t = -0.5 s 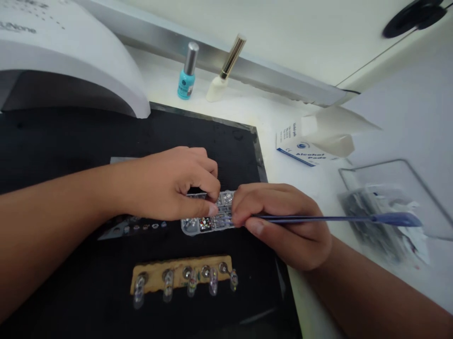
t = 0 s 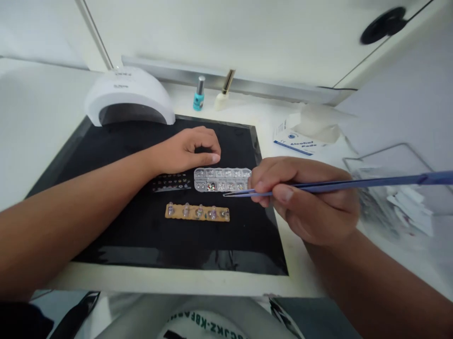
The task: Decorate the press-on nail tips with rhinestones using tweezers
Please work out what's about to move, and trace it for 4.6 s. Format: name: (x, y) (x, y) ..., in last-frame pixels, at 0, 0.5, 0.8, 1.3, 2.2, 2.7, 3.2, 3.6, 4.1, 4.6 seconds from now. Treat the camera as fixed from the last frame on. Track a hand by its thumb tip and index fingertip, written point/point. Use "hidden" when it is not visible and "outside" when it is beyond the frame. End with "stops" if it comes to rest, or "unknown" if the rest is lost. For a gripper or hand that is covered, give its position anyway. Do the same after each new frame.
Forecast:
blue tweezers: (333, 186) (305, 194) (306, 183) (258, 148) (248, 163) (232, 183) (228, 180) (229, 179) (273, 180) (280, 202)
left hand: (219, 155)/(215, 161) (161, 166)/(161, 169) (157, 212)/(162, 208) (161, 214)/(170, 217) (162, 202)/(177, 203) (164, 196)/(181, 195) (163, 195)/(177, 197) (165, 196)/(178, 198) (155, 194)/(174, 193) (182, 206)/(196, 207)
right hand: (269, 187)/(255, 194) (248, 189)/(240, 200) (251, 185)/(239, 190) (225, 160)/(221, 169) (206, 174)/(211, 179) (191, 194)/(193, 195) (190, 191)/(192, 195) (191, 190)/(192, 193) (217, 196)/(221, 199) (234, 208)/(236, 212)

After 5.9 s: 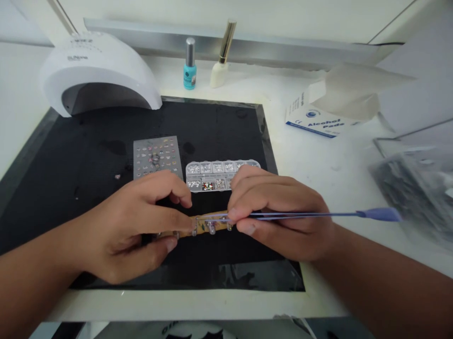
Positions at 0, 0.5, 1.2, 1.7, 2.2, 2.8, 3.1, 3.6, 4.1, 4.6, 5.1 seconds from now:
blue tweezers: (299, 215) (306, 211) (321, 199) (319, 198) (302, 219) (297, 219) (295, 218) (296, 218) (302, 203) (305, 172) (306, 171)
left hand: (171, 229)/(197, 236) (173, 223)/(189, 236) (180, 218)/(205, 234) (179, 217)/(204, 235) (170, 207)/(186, 223) (170, 218)/(193, 234) (170, 219)/(192, 234) (172, 218)/(194, 232) (172, 218)/(194, 234) (175, 218)/(192, 234) (172, 218)/(196, 227)
right hand: (231, 221)/(235, 228) (237, 215)/(238, 222) (249, 204)/(254, 207) (249, 205)/(252, 208) (233, 226)/(236, 231) (228, 222)/(233, 231) (228, 223)/(234, 231) (229, 222)/(234, 230) (238, 212)/(240, 216) (263, 178)/(255, 178) (264, 177)/(256, 177)

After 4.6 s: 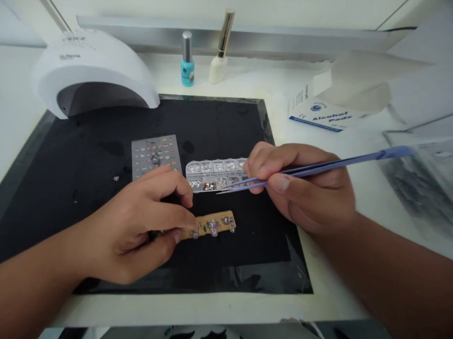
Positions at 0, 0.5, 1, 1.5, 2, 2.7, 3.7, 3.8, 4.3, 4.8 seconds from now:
blue tweezers: (313, 169) (313, 169) (312, 169) (314, 169) (316, 169) (337, 182) (295, 186) (293, 188) (295, 185) (291, 181)
left hand: (175, 220)/(193, 236) (171, 220)/(197, 230) (175, 219)/(199, 233) (174, 221)/(197, 235) (172, 218)/(196, 225) (174, 188)/(195, 190) (220, 165)/(219, 173) stops
right hand: (266, 177)/(258, 177) (267, 176)/(259, 176) (264, 179)/(257, 179) (264, 177)/(259, 178) (267, 175)/(260, 177) (272, 184)/(266, 191) (242, 182)/(243, 195) (240, 183)/(242, 195) (236, 180)/(237, 191) (236, 176)/(236, 189)

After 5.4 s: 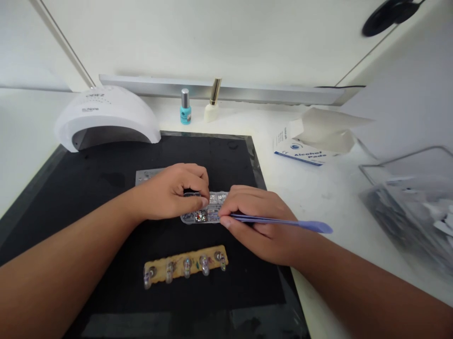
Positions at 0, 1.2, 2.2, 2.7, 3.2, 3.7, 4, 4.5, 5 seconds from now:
blue tweezers: (270, 221) (268, 222) (278, 227) (308, 267) (300, 312) (295, 315) (299, 315) (293, 288) (259, 245)
tan holder strip with press-on nail tips: (186, 265) (186, 265) (186, 265) (186, 265) (183, 265) (184, 261) (184, 262) (186, 255) (200, 267)
left hand: (208, 198)/(207, 210) (206, 197)/(206, 210) (207, 199)/(206, 210) (187, 190)/(198, 181) (157, 274)/(169, 292) (158, 277)/(161, 305) (152, 271)/(163, 292) (150, 269)/(159, 258) (165, 261)/(177, 266)
right hand: (222, 213)/(224, 226) (220, 213)/(222, 226) (225, 216)/(226, 228) (235, 249)/(230, 259) (220, 292)/(216, 309) (215, 293)/(215, 310) (218, 289)/(217, 310) (222, 277)/(223, 294) (210, 260)/(211, 267)

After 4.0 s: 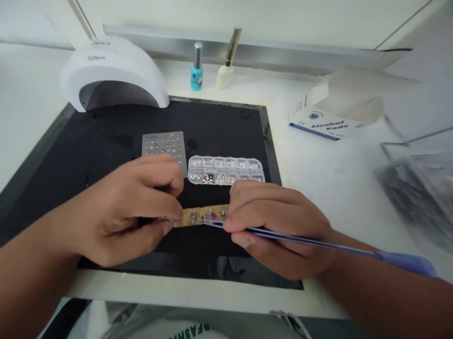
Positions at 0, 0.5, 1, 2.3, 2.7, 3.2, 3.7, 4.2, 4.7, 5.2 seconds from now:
blue tweezers: (315, 243) (313, 220) (274, 195) (277, 197) (278, 194) (279, 197) stops
tan holder strip with press-on nail tips: (195, 217) (194, 215) (207, 227) (212, 234) stops
left hand: (167, 214)/(177, 229) (162, 220)/(171, 211) (176, 215)/(188, 220) (184, 211)/(194, 220) stops
right hand: (231, 228)/(230, 242) (236, 217)/(237, 228) (222, 208)/(223, 215) (220, 213)/(223, 220) (222, 209)/(223, 218) (223, 213)/(225, 221) (222, 213)/(225, 222) (222, 214)/(226, 223) (223, 212)/(228, 223) (224, 212)/(229, 222)

